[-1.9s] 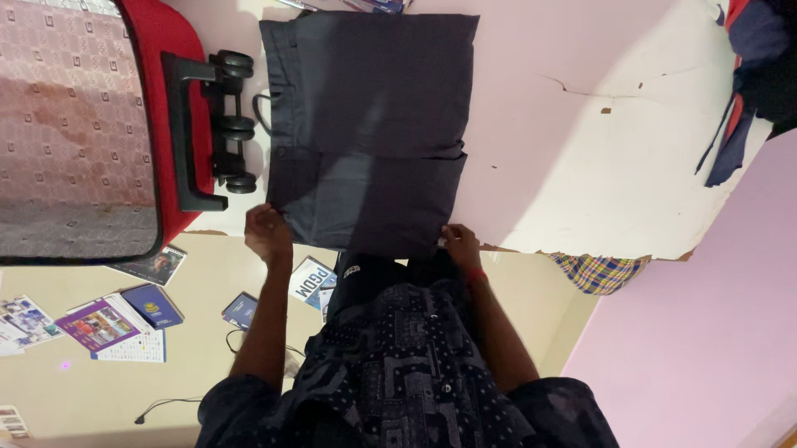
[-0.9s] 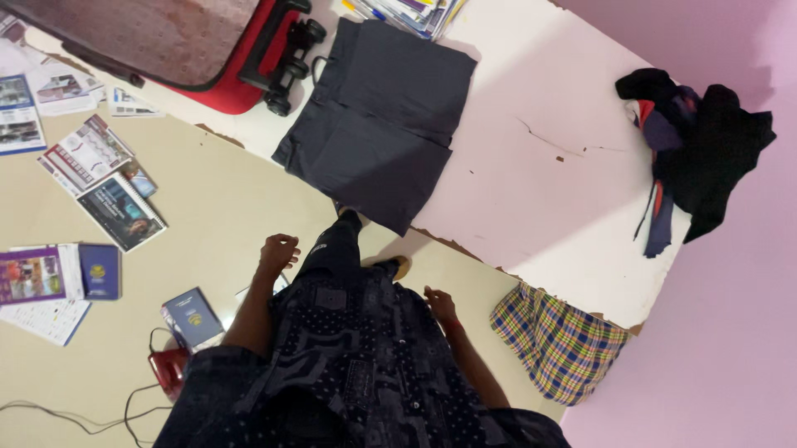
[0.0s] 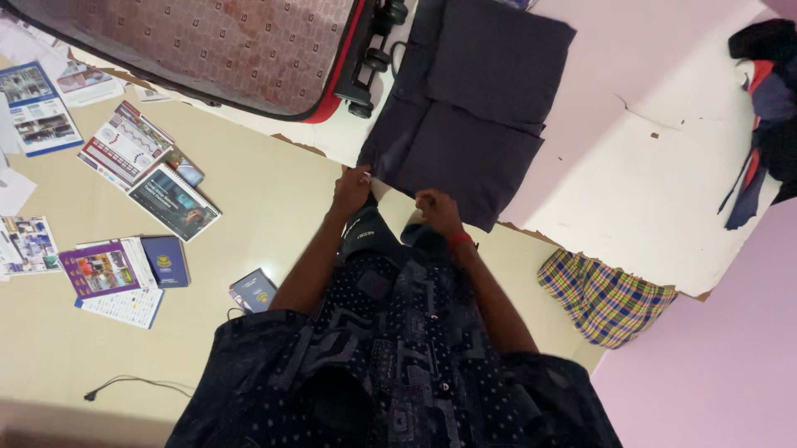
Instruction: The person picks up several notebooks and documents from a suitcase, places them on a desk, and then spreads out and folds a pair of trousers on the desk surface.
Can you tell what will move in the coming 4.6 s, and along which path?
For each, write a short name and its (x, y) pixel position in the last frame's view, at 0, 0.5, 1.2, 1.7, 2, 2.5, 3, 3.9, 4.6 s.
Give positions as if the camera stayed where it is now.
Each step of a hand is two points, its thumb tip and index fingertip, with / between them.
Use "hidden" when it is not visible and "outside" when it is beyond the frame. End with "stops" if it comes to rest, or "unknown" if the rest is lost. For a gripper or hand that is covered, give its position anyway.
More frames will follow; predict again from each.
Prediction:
dark grey trousers: (463, 109) (472, 115) (468, 109) (467, 104) (468, 105) (480, 105) (476, 105) (467, 110) (466, 114)
left hand: (363, 178)/(367, 170) (362, 189)/(368, 166) (372, 196)/(373, 172) (374, 177)/(371, 176) (419, 91)/(417, 72) (415, 52)/(406, 49) (436, 27)/(422, 28) (412, 174)/(412, 176) (366, 193)/(365, 190)
right hand: (418, 200)/(418, 197) (369, 179)/(376, 173) (406, 145)/(415, 152) (445, 81)/(450, 57) (400, 150)/(398, 137) (384, 181)/(388, 144) (385, 191)/(389, 154) (408, 186)/(408, 176) (436, 220)/(438, 218)

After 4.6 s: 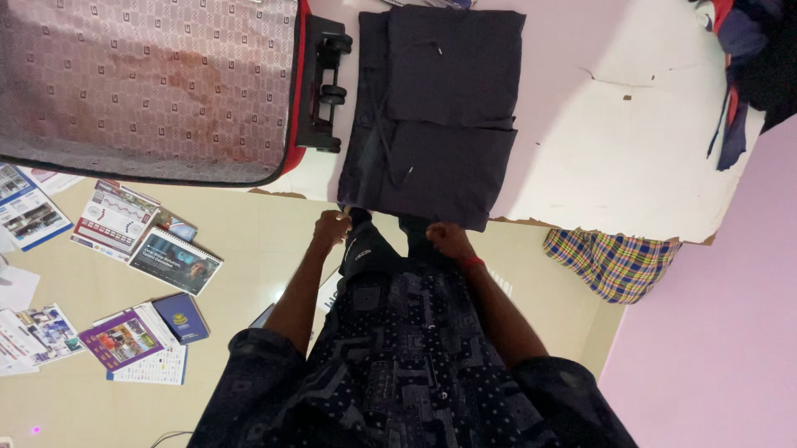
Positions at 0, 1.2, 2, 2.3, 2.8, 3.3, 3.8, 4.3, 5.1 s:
dark grey trousers: (433, 122) (436, 127) (446, 146) (449, 122) (446, 87) (439, 92) (458, 144) (449, 139) (442, 141)
left hand: (354, 220)/(353, 217) (352, 198)/(351, 201) (372, 216)/(369, 230) (371, 171)/(370, 185) (356, 63)/(359, 87) (371, 133)/(349, 130) (399, 198)/(382, 195) (372, 172)/(374, 163) (380, 153)/(368, 155)
right hand: (428, 231)/(429, 229) (481, 226)/(480, 223) (534, 218)/(530, 215) (557, 162)/(554, 166) (561, 24)/(549, 31) (504, 130)/(505, 136) (519, 183)/(545, 169) (383, 136)/(376, 102) (406, 182)/(393, 169)

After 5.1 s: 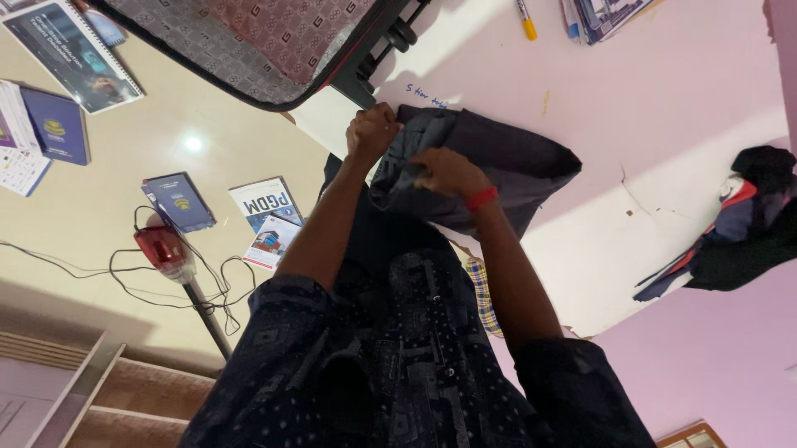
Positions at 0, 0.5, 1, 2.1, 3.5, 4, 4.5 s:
dark grey trousers: (473, 168) (475, 172) (479, 176) (487, 178) (476, 171) stops
left hand: (402, 128)/(389, 121) (401, 185)/(388, 183) (387, 178)/(372, 166) (454, 226)/(473, 191) (455, 178)/(460, 133) (456, 174)/(456, 133) (464, 177)/(468, 133)
right hand: (413, 186)/(408, 162) (413, 136)/(412, 119) (424, 130)/(428, 113) (522, 254)/(515, 251) (477, 161)/(509, 137) (471, 202)/(498, 185) (519, 217)/(548, 216)

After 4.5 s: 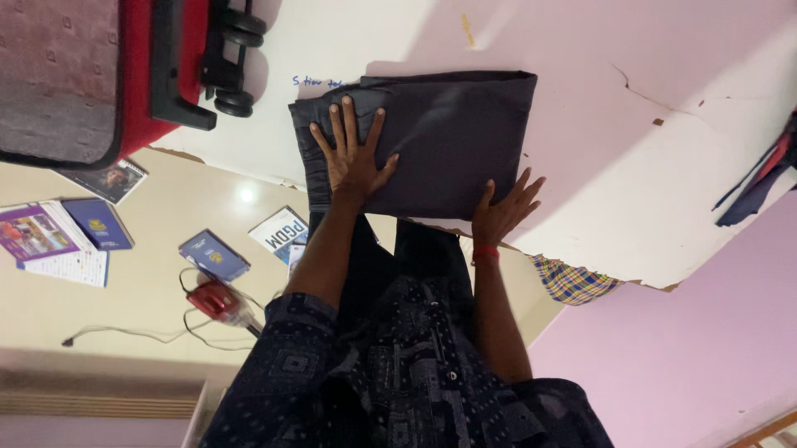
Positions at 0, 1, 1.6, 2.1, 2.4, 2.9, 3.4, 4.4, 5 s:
dark grey trousers: (413, 147) (420, 150) (459, 166) (484, 152) (476, 147) (469, 151) stops
left hand: (400, 157)/(381, 108) (343, 189)/(337, 174) (409, 222)/(398, 204) (454, 221)/(453, 183) (470, 194)/(472, 145) (497, 171)/(500, 115) (483, 144)/(481, 97) (479, 143)/(474, 101) (470, 186)/(462, 154)
right hand: (489, 180)/(524, 168) (423, 228)/(430, 216) (373, 237)/(421, 190) (516, 199)/(528, 186) (512, 183)/(515, 174) (498, 193)/(497, 185) (477, 141)/(501, 104) (477, 136)/(496, 102) (478, 178)/(496, 152)

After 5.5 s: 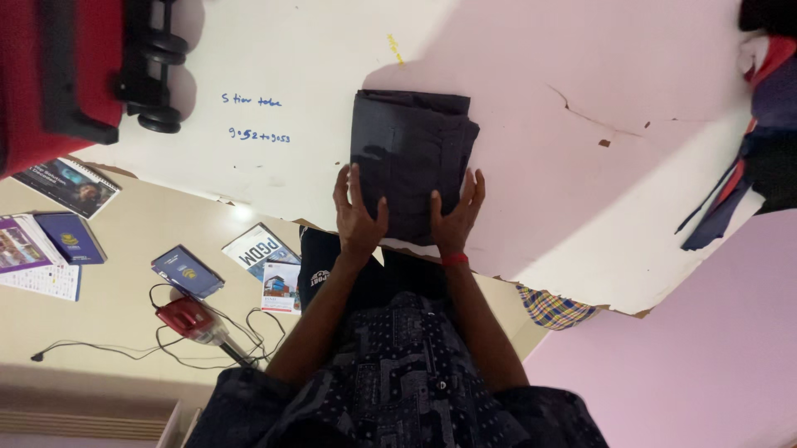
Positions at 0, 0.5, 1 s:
dark grey trousers: (410, 164) (400, 170) (374, 186)
left hand: (392, 200)/(362, 163) (380, 210)/(375, 185) (326, 268)/(343, 203)
right hand: (432, 192)/(459, 169) (421, 202)/(430, 195) (422, 221)/(397, 195)

